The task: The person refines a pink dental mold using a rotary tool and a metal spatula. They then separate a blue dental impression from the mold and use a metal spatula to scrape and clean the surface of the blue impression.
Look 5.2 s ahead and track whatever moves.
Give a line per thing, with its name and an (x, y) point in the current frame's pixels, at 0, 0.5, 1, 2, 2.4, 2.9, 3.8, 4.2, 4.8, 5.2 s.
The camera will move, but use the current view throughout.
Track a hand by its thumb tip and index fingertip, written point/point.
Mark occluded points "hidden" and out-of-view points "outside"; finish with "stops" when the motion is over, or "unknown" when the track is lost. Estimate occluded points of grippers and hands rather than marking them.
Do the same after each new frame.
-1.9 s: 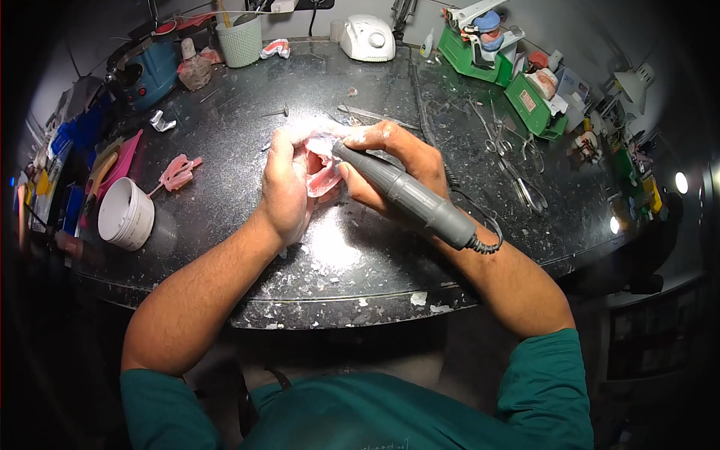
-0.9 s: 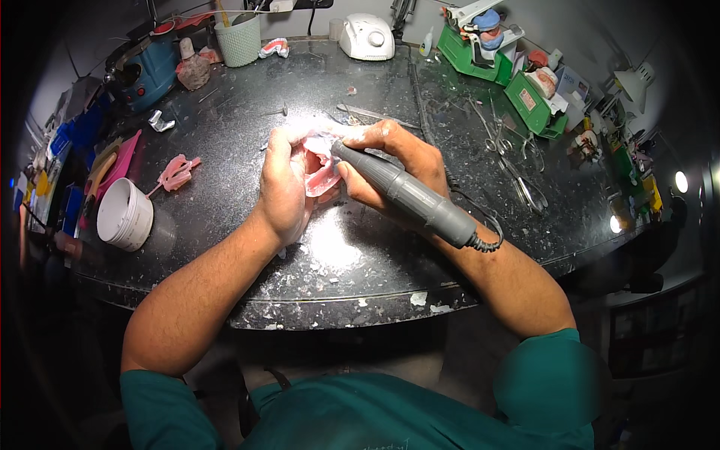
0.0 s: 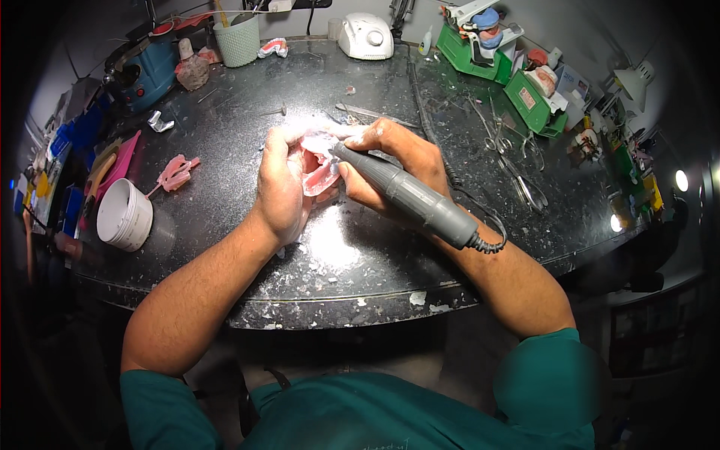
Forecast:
pink dental mold: (318, 163) (322, 163) (324, 164) (328, 150) (331, 151) (330, 150) (303, 137) (312, 147) (306, 155) (309, 157)
gray corded rotary tool: (406, 195) (406, 194) (412, 194) (435, 190) (421, 188) (423, 188) (455, 126) (457, 128) stops
metal spatula with wooden handle: hidden hidden hidden hidden (403, 152) (403, 152) (403, 152) (412, 109) (387, 146) (387, 156)
left hand: (286, 124)/(339, 131) (288, 125)/(336, 123) (286, 126)/(334, 122) (282, 117)/(342, 106) (293, 121)/(348, 113) (290, 120)/(347, 111) (278, 93)/(324, 121) (288, 103)/(337, 126) (288, 106)/(326, 132) (298, 115)/(322, 143)
right hand: (347, 172)/(355, 147) (347, 171)/(355, 145) (349, 171)/(356, 145) (361, 166)/(376, 138) (355, 161)/(364, 137) (350, 166)/(362, 138) (439, 127)/(471, 136) (405, 114)/(403, 104) (361, 149)/(367, 143) (360, 156)/(373, 158)

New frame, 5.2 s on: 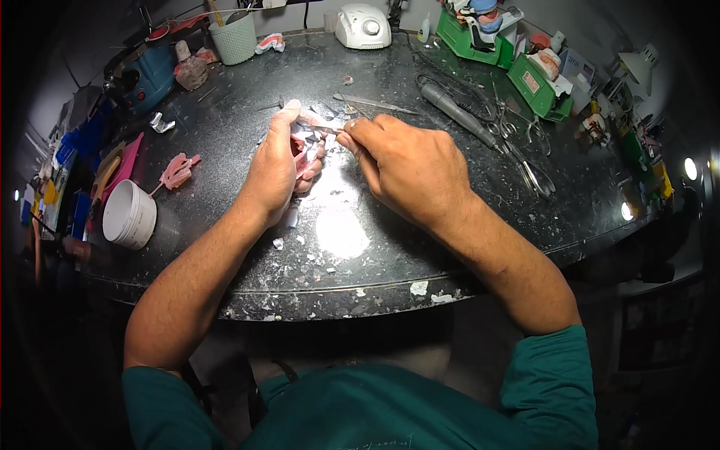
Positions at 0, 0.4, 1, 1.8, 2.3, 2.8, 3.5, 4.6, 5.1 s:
metal spatula with wooden handle: (380, 142) (393, 129) (378, 144) (361, 180) (356, 174) (378, 166) (375, 161) (377, 155) (384, 152)
left hand: (293, 107)/(319, 133) (278, 102)/(316, 115) (288, 107)/(319, 119) (303, 115)/(307, 132) (296, 110)/(301, 125) (321, 113)/(328, 133) (309, 109)/(320, 127) (309, 112)/(324, 125) (315, 110)/(330, 128)
right hand: (356, 144)/(369, 146) (359, 128)/(365, 121) (347, 147)/(356, 142) (344, 179)/(347, 161) (322, 160)/(332, 175) (348, 158)/(355, 159) (349, 155)/(357, 157) (343, 153)/(348, 167) (358, 152)/(359, 147)

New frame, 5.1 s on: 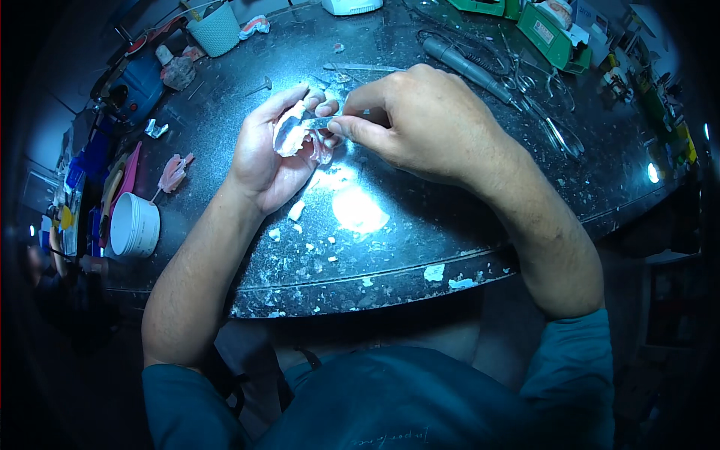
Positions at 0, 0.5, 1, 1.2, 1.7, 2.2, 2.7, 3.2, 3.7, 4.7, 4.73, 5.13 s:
pink dental mold: (300, 132) (302, 138) (300, 137) (297, 135) (299, 140) (299, 135) (280, 118) (272, 87) (264, 107) (281, 115) stops
metal spatula with wooden handle: (377, 119) (371, 138) (367, 126) (368, 130) (368, 142) (368, 132) (357, 135) (378, 84) (361, 128) (363, 136) (364, 130) (366, 144)
left hand: (299, 85)/(316, 102) (309, 88)/(338, 110) (305, 88)/(336, 103) (299, 83)/(332, 100) (306, 93)/(337, 111) (301, 91)/(335, 103) (269, 69)/(285, 87) (251, 80)/(289, 72) (249, 61)/(286, 63) (269, 77)/(293, 81) (269, 76)/(294, 80) (276, 77)/(301, 81)
right hand: (350, 124)/(355, 118) (333, 138)/(342, 129) (335, 140)/(336, 123) (352, 140)/(330, 123) (353, 153)/(324, 132) (346, 143)/(326, 125) (330, 143)/(316, 118) (346, 79)/(340, 73) (336, 136)/(321, 123) (331, 138)/(322, 125) (333, 138)/(325, 124) (337, 144)/(329, 133)

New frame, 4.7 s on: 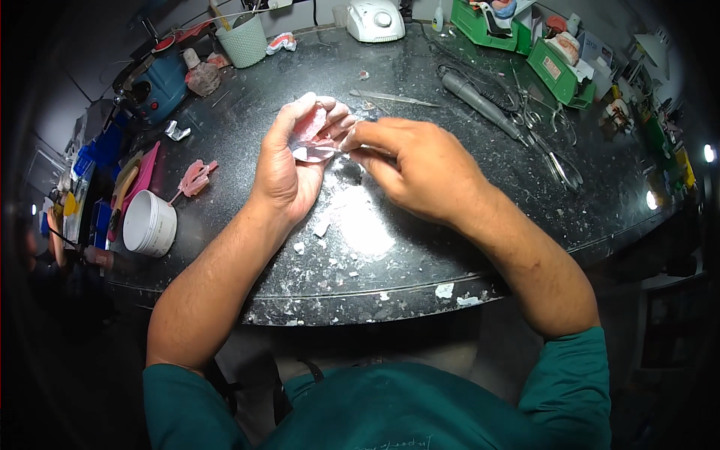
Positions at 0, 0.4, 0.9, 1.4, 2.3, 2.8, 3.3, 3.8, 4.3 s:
pink dental mold: (312, 134) (316, 136) (315, 140) (321, 140) (324, 140) (315, 135) (321, 143) (301, 117) (288, 136)
metal spatula with wooden handle: (388, 156) (387, 168) (388, 167) (394, 160) (400, 159) (388, 171) (437, 108) (393, 147) (376, 176)
left hand: (304, 96)/(326, 102) (311, 98)/(332, 104) (303, 98)/(327, 106) (318, 104)/(336, 109) (322, 106)/(338, 109) (309, 97)/(329, 104) (343, 126)/(346, 121) (282, 81)/(327, 76) (269, 98)/(297, 107)
right hand: (360, 161)/(353, 148) (362, 167)/(354, 155) (366, 165)/(354, 151) (374, 168)/(361, 156) (370, 163)/(363, 153) (365, 176)/(354, 164) (400, 117)/(400, 113) (364, 155)/(353, 136) (342, 179)/(328, 158)

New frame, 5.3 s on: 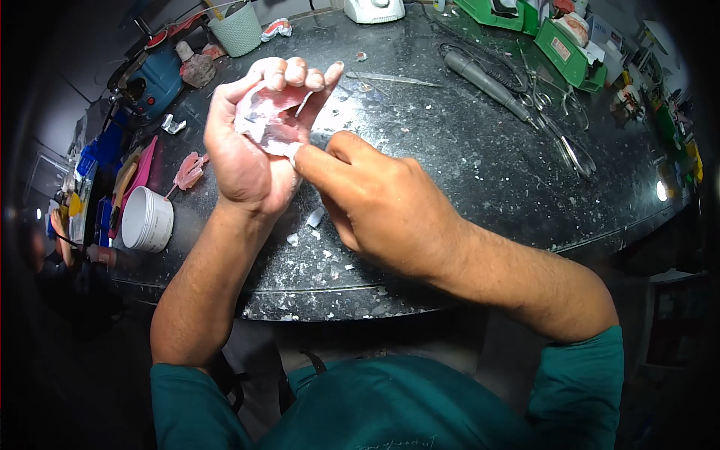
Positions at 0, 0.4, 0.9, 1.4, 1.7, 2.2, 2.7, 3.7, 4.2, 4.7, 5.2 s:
pink dental mold: (271, 117) (267, 125) (273, 117) (293, 107) (298, 106) (298, 107) (294, 107) (296, 117) (299, 125) (306, 133) (309, 128)
metal spatula with wooden handle: (351, 188) (351, 185) (393, 114) (430, 112) (432, 105) (432, 128) (432, 120) (406, 93) (407, 97) (412, 103) (389, 135)
left hand: (244, 76)/(265, 92) (250, 80)/(260, 104) (247, 77)/(284, 82) (262, 71)/(319, 80) (259, 72)/(324, 80) (274, 68)/(331, 84) (266, 72)/(330, 86) (281, 77)/(324, 88) (292, 90)/(326, 102) (306, 95)/(334, 115) (298, 87)/(333, 104)
right hand: (327, 196)/(312, 166) (317, 194)/(303, 161) (350, 122)/(343, 100) (408, 107)/(401, 95) (407, 107)/(399, 91) (469, 81)/(494, 66) (420, 120)/(426, 109) (390, 104)/(367, 86) (395, 109)/(363, 91) (397, 114)/(377, 103) (387, 123)/(364, 111)

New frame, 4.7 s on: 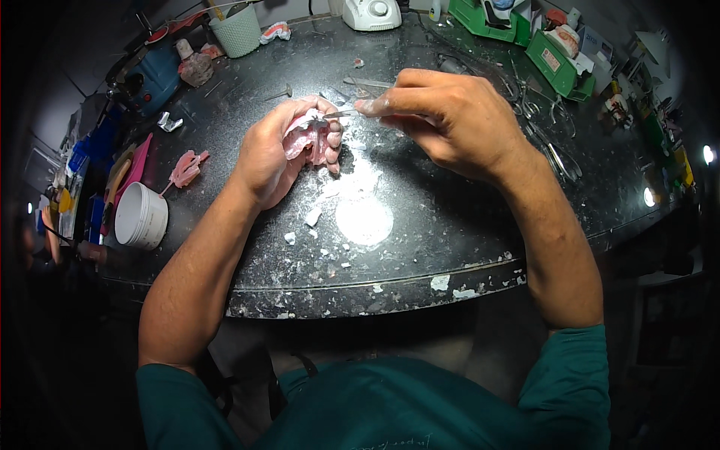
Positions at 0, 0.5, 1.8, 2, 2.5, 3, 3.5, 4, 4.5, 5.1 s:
pink dental mold: (305, 135) (308, 130) (322, 120) (332, 122) (327, 129) stops
gray corded rotary tool: (480, 92) (480, 92) (470, 86) (429, 143) (418, 156) (420, 155) (423, 155) (423, 154) (420, 152) (427, 154)
metal spatula with wooden handle: (407, 109) (386, 139) (397, 133) hidden hidden hidden hidden hidden hidden hidden
left hand: (307, 98)/(332, 119) (299, 90)/(332, 108) (305, 91)/(352, 106) (311, 94)/(350, 100) (309, 97)/(341, 102) (305, 101)/(337, 102) stops
right hand: (394, 120)/(375, 108) (385, 128)/(364, 115) (411, 81)/(407, 66) (356, 131)/(364, 101) (350, 137)/(357, 109) (348, 142)/(359, 113) (348, 144)/(358, 118) (347, 147)/(355, 120) (345, 142)/(354, 113) (355, 137)/(361, 113)

